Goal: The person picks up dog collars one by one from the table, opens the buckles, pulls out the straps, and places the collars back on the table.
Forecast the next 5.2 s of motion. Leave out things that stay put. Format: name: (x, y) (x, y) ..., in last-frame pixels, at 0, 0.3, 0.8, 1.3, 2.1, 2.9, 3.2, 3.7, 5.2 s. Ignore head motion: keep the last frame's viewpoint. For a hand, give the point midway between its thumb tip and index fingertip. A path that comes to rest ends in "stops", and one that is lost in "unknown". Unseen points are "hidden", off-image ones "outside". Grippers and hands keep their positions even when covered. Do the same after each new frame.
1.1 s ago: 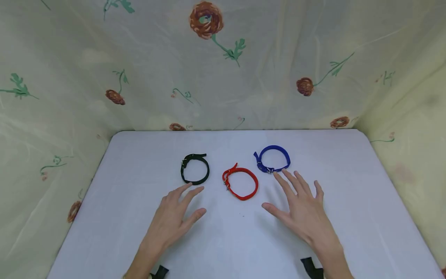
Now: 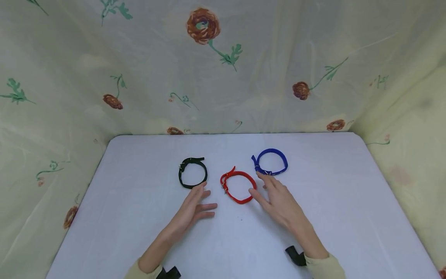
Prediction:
red dog collar: (238, 186) (238, 186) (238, 186) (238, 186) (237, 195) (235, 209) (234, 210) (232, 215) (236, 231)
left hand: (216, 181) (217, 180) (220, 176) (222, 176) (226, 185) (226, 193) (224, 193) (228, 198) (237, 213)
right hand: (260, 178) (256, 176) (255, 172) (255, 177) (256, 184) (252, 198) (251, 198) (247, 199) (236, 214)

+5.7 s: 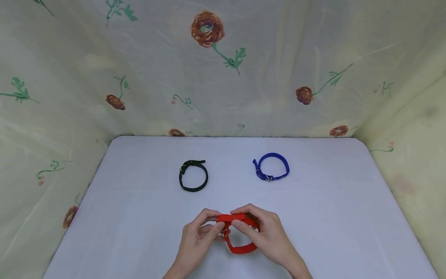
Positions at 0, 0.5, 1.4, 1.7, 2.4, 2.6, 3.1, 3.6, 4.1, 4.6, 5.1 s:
red dog collar: (239, 232) (239, 235) (238, 238) (238, 237) (238, 240) (238, 240) (240, 237) (238, 236) (237, 235) (232, 235) (228, 229)

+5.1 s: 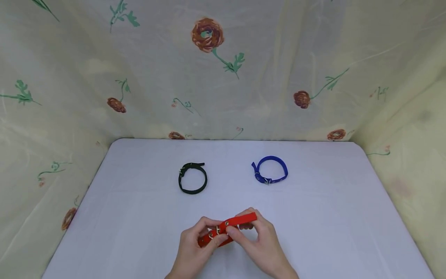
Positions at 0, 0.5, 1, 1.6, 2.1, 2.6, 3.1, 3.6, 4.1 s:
red dog collar: (226, 231) (228, 232) (228, 233) (227, 237) (227, 247) stops
right hand: (236, 217) (234, 225) (238, 221) (235, 221) (237, 222) (236, 224) (240, 225) (241, 225) (235, 222)

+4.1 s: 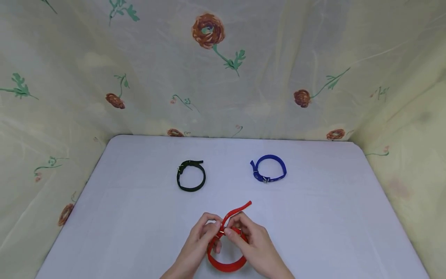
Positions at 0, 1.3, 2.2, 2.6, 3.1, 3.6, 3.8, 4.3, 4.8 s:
right hand: (234, 221) (239, 210) (239, 211) (239, 211) (240, 211) (238, 212) stops

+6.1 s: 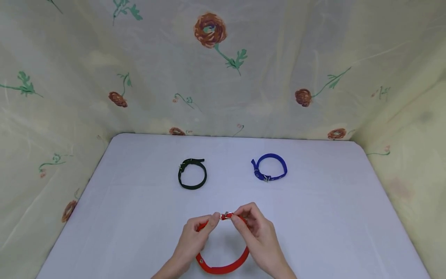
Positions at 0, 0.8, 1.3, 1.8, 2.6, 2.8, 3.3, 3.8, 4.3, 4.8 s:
red dog collar: (223, 246) (228, 229) (231, 197) (229, 190) stops
left hand: (226, 217) (180, 194) (178, 187) (181, 185) stops
right hand: (241, 210) (285, 183) (302, 176) (294, 180) (289, 183) (289, 184) (288, 186) (291, 185) (291, 187) (287, 183)

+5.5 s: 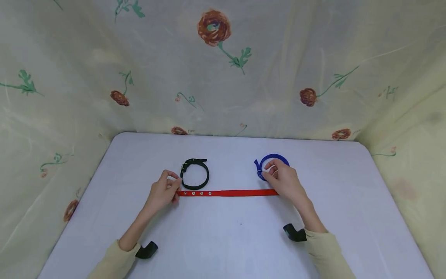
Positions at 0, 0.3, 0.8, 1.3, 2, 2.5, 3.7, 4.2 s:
dark green dog collar: (195, 174) (195, 174) (195, 174) (195, 174) (196, 174) (196, 175) (200, 186) (202, 191)
left hand: (191, 175) (190, 169) (193, 165) (195, 165) (196, 165) (195, 167) (198, 177) (200, 182)
right hand: (270, 170) (250, 166) (230, 167) (219, 170) (216, 171) (216, 171) (219, 179) (219, 183)

